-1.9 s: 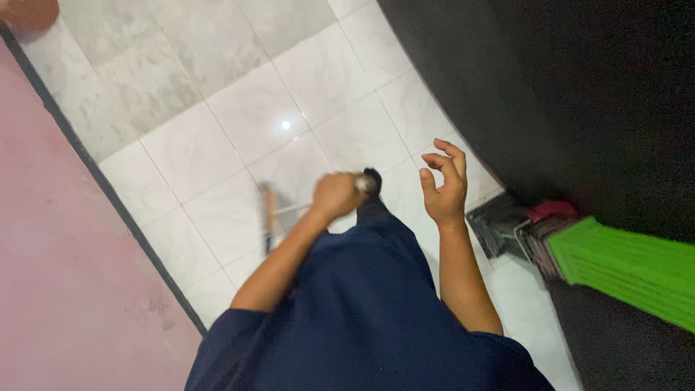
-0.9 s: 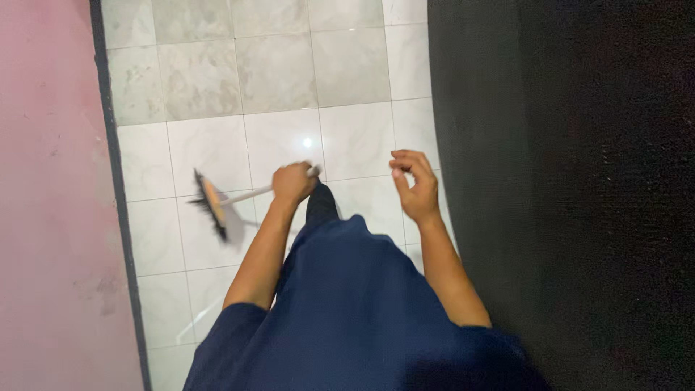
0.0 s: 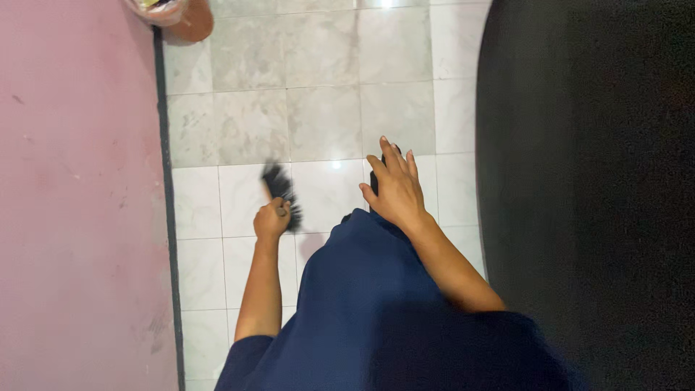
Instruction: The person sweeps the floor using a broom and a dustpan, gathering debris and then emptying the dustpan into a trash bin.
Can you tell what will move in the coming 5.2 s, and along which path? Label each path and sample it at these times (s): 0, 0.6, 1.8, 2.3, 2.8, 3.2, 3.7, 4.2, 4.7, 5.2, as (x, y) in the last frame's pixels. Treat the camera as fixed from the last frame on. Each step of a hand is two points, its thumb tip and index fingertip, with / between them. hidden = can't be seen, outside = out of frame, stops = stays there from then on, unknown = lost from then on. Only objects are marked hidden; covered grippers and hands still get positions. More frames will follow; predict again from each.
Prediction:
black-bristled broom: (276, 192) (335, 73) outside outside outside outside outside outside outside outside
orange trash bin with plastic liner: (176, 13) (176, 13) (176, 13) (176, 13) (176, 13) (176, 13) (176, 13) outside outside outside
left hand: (288, 202)/(283, 209) (387, 86)/(378, 95) outside (231, 1)/(232, 12) outside outside outside outside outside outside
right hand: (363, 187)/(370, 158) (399, 60)/(407, 29) outside outside outside outside outside outside outside outside

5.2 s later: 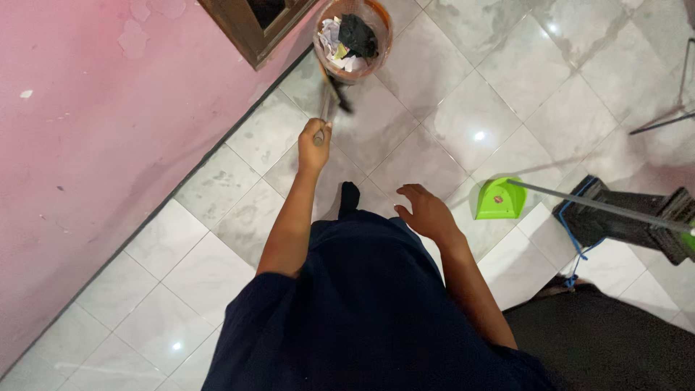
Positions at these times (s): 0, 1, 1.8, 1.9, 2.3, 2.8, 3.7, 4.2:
black-bristled broom: (330, 96) (309, 159) (406, 283) (415, 288) (348, 284) outside (601, 362) (685, 358)
left hand: (329, 123)/(323, 132) (337, 186)/(334, 186) (389, 306)/(379, 304) (385, 312)/(375, 309) (388, 314)/(382, 310) outside (570, 379)/(576, 372) (618, 266)/(626, 242)
right hand: (397, 207)/(399, 190) (377, 213)/(374, 197) (408, 334)/(411, 318) (411, 339)/(416, 322) outside/(456, 377) outside outside (672, 372)/(664, 370)

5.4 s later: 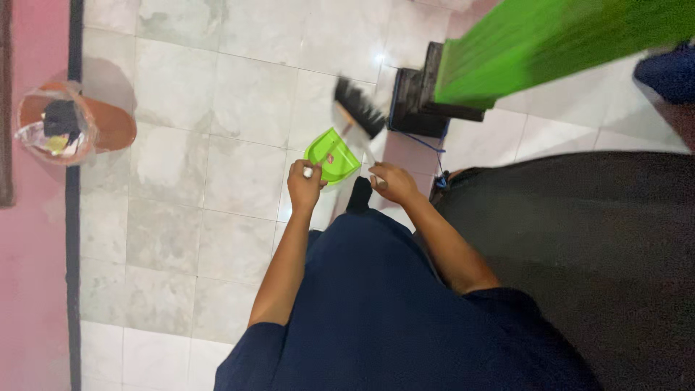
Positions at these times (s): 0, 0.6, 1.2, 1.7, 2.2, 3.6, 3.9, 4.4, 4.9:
black-bristled broom: (354, 119) (367, 174) (335, 181) (269, 242) (298, 191) outside outside outside outside
green long-handled dustpan: (331, 156) (326, 169) (303, 193) (286, 205) (292, 213) (302, 319) (312, 321) (306, 333) (307, 342)
left hand: (320, 164)/(314, 167) (298, 203)/(293, 207) (247, 249)/(246, 253) (229, 250)/(231, 254) (246, 307)/(250, 308) outside outside outside outside
right hand: (374, 180)/(372, 172) (377, 227)/(377, 220) (354, 239)/(351, 233) (322, 250)/(318, 247) (322, 215)/(321, 210) outside outside outside outside

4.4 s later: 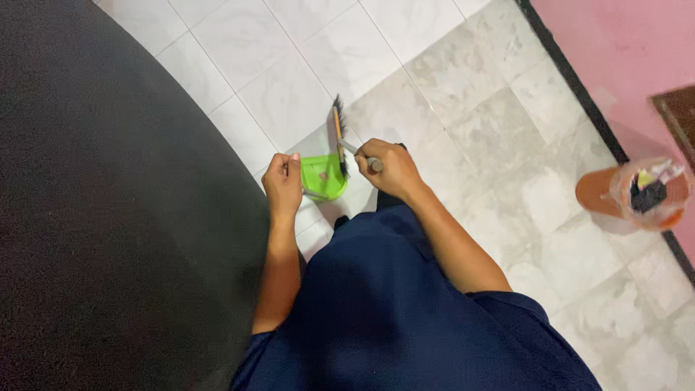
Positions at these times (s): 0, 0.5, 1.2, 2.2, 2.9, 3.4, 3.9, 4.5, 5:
black-bristled broom: (342, 141) (356, 48) outside outside outside outside outside outside outside
left hand: (297, 155)/(297, 168) (371, 73)/(361, 90) outside/(358, 12) outside outside outside outside outside outside
right hand: (358, 159)/(360, 161) (397, 74)/(395, 74) outside outside outside outside outside outside outside

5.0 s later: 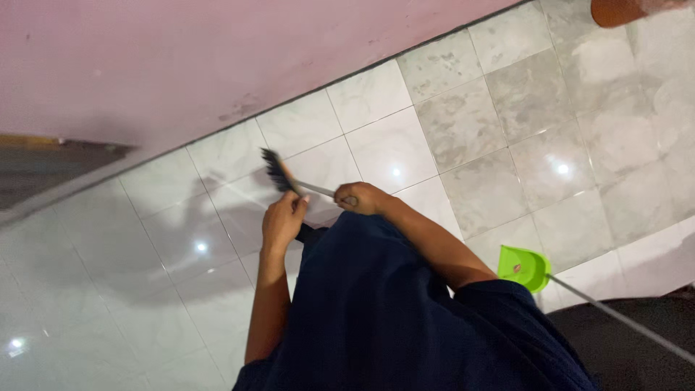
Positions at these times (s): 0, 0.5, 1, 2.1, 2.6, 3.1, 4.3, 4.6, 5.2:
black-bristled broom: (291, 180) (404, 161) (446, 339) outside outside outside outside outside outside
green long-handled dustpan: (525, 268) (525, 268) (525, 268) (525, 268) (525, 268) (525, 268) (524, 257) (525, 230) (520, 188)
left hand: (308, 197)/(300, 201) (347, 229)/(333, 227) (360, 305)/(352, 292) (460, 387)/(456, 374) outside/(570, 382) (645, 365)/(671, 355) (672, 314)/(669, 306) (661, 296)/(653, 291) outside/(684, 217)
right hand: (341, 204)/(338, 202) (384, 226)/(386, 224) (406, 347)/(404, 347) outside outside outside outside outside outside

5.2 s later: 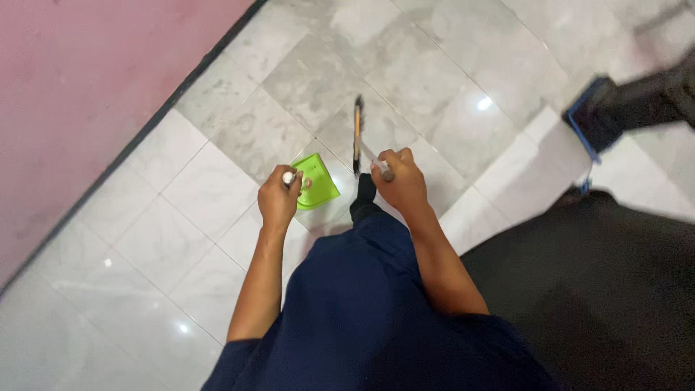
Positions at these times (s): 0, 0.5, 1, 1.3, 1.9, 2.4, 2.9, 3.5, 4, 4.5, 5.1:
black-bristled broom: (361, 139) (315, 81) (233, 27) (221, 2) outside (81, 43) (126, 103) (127, 55) (5, 173) (33, 167) outside
green long-handled dustpan: (313, 181) (289, 140) (240, 130) (222, 113) (179, 107) (173, 117) (150, 133) (136, 154) (120, 176) (94, 199) (93, 209)
left hand: (300, 170)/(293, 171) (270, 127)/(260, 128) (167, 97)/(160, 97) (134, 71)/(128, 71) (86, 58)/(77, 59) (37, 66)/(32, 69) (19, 94)/(12, 96) outside outside outside outside
right hand: (373, 166)/(378, 159) (322, 90)/(328, 89) (255, 57)/(262, 49) (245, 17)/(254, 14) (185, 42)/(191, 33) (115, 123)/(116, 107) (133, 149)/(140, 141) (135, 114)/(134, 103) (27, 239)/(30, 229) (38, 223)/(40, 211) (8, 283)/(6, 271)

